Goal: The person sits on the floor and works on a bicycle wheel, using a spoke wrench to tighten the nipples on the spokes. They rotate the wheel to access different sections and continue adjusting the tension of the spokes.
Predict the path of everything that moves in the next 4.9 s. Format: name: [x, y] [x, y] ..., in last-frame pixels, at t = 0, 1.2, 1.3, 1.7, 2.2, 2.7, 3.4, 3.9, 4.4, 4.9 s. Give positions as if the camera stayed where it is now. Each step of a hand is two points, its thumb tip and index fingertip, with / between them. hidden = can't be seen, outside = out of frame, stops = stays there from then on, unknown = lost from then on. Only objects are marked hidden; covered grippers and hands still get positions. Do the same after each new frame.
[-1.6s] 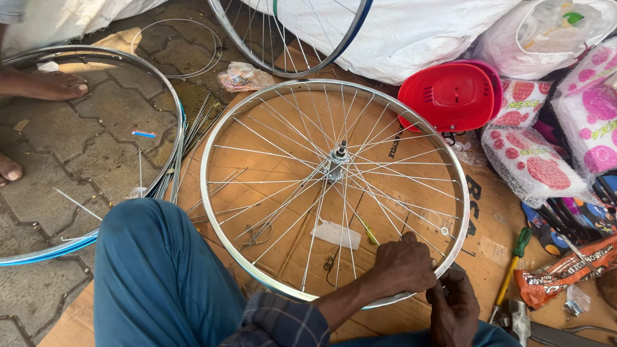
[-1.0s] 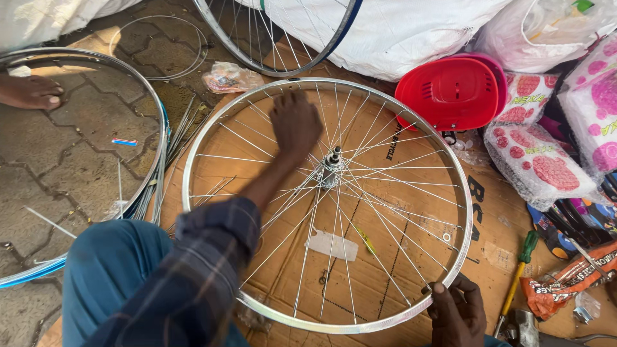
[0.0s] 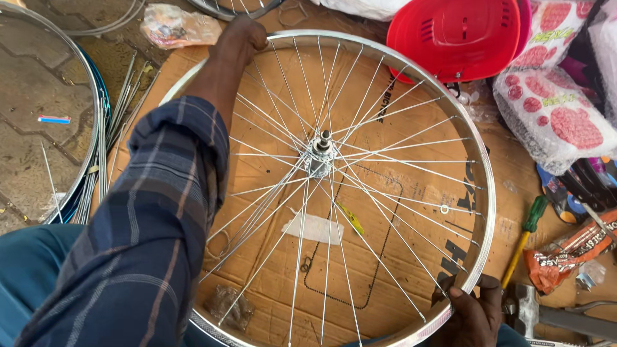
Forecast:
silver spoked bicycle wheel: [320, 166] [312, 178] [313, 179] [305, 181] [322, 180] [330, 169] [328, 179] [315, 167] [321, 177] [323, 174]
left hand: [263, 40]/[258, 38] [437, 210]/[432, 206] [460, 253]/[454, 247] [453, 266]/[456, 249] [383, 220]/[397, 183] [314, 157]/[315, 145] [290, 183]/[301, 153] [395, 274]/[395, 257] [297, 183]/[306, 165] [304, 179]/[302, 172]
right hand: [455, 293]/[469, 278] [470, 277]/[466, 272] [470, 279]/[467, 274] [472, 285]/[467, 277] [473, 284]/[474, 275] [474, 265]/[485, 257] [501, 222]/[497, 218] [499, 219]/[484, 219] [506, 225]/[493, 225] [503, 226]/[491, 225]

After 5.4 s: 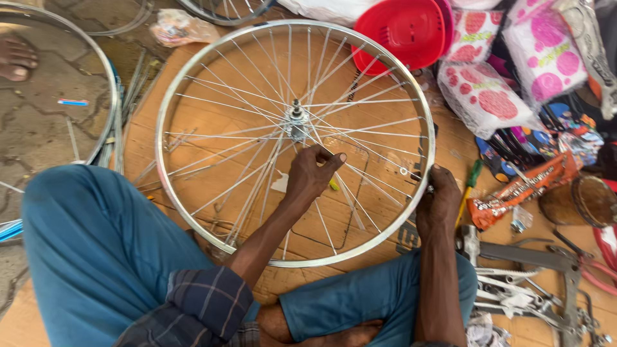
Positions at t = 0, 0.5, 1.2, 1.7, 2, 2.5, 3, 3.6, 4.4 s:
silver spoked bicycle wheel: [296, 130] [282, 127] stops
left hand: [342, 158]/[330, 166] [383, 206]/[373, 207] [378, 206]/[376, 206] [378, 196]/[381, 190] [383, 198]/[381, 187] [384, 202]/[380, 188] [381, 199]/[378, 189] [389, 198]/[390, 186] [387, 194]/[387, 184]
right hand: [438, 168]/[428, 169] [424, 173]/[417, 167] [431, 209]/[426, 202] [408, 214]/[407, 211] [398, 213]/[402, 210] [393, 215]/[400, 213] [387, 210]/[392, 209] [389, 212]/[394, 208] [393, 212]/[394, 209]

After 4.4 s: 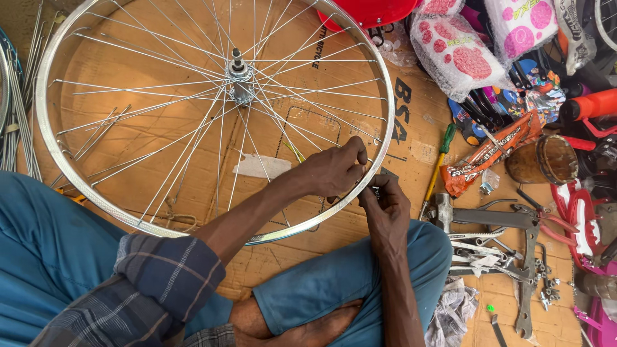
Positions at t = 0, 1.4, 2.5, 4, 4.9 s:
left hand: [358, 168]/[356, 157] [325, 229]/[319, 209] [354, 165]/[357, 156] [364, 172]/[360, 151] [364, 161]/[355, 152]

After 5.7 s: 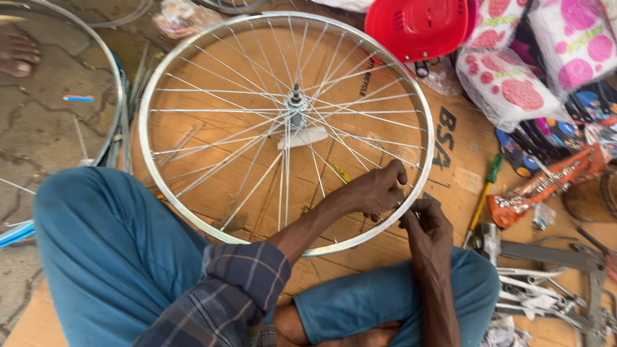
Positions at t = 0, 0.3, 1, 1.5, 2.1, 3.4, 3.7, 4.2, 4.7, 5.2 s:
silver spoked bicycle wheel: [293, 118] [295, 111] [302, 114] [298, 114] [292, 119] [280, 117] stops
left hand: [399, 194]/[397, 182] [399, 182]/[395, 169] [289, 126]/[288, 113] [324, 145]/[326, 130] [346, 171]/[312, 141] [352, 162]/[312, 136] [353, 162]/[313, 137] [353, 162]/[312, 138] [358, 166]/[343, 148] [397, 186]/[393, 183]
right hand: [404, 212]/[405, 209] [405, 207]/[406, 204] [407, 210]/[407, 205] [406, 211]/[407, 206] [425, 203]/[426, 192] [395, 207]/[401, 203] [395, 205]/[400, 202] stops

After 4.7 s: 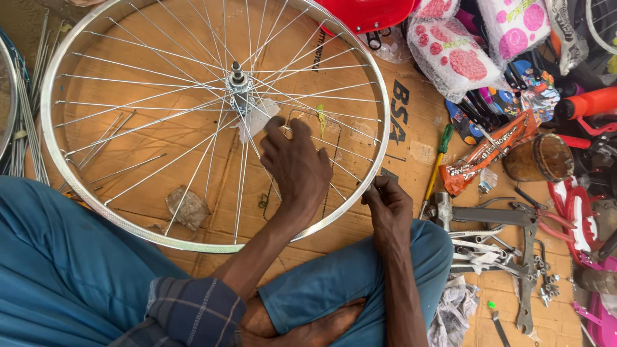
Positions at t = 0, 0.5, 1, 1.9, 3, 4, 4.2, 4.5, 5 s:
left hand: [322, 153]/[304, 134] [364, 171]/[360, 167] [364, 169]/[365, 161] [360, 166]/[359, 148] [349, 228]/[323, 218] [352, 209]/[338, 202] [360, 169]/[357, 172] [346, 168]/[353, 165] [345, 167]/[355, 162]
right hand: [366, 185]/[364, 184] [367, 188]/[368, 182] [367, 187]/[365, 185] [366, 187]/[368, 182] [368, 187]/[366, 186] [382, 185]/[379, 175] [388, 183]/[385, 174] stops

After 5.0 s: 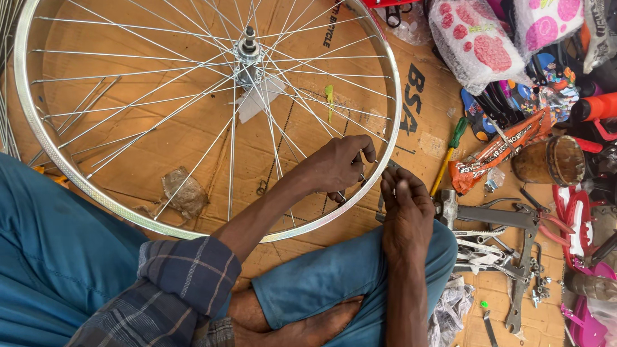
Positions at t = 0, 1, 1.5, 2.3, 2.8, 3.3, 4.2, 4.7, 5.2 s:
left hand: [357, 165]/[367, 160] [359, 165]/[366, 158] [361, 166]/[367, 158] [357, 167]/[367, 158] [361, 168]/[369, 158] [360, 176]/[370, 159] [357, 165]/[371, 147] [357, 173]/[363, 143] [375, 165]/[375, 145]
right hand: [401, 183]/[399, 172] [387, 180]/[386, 177] [375, 185]/[381, 180] [371, 192]/[379, 190] [370, 190]/[378, 185] [371, 190]/[376, 187] [372, 187]/[371, 184] [373, 185]/[369, 183] [373, 188]/[375, 182]

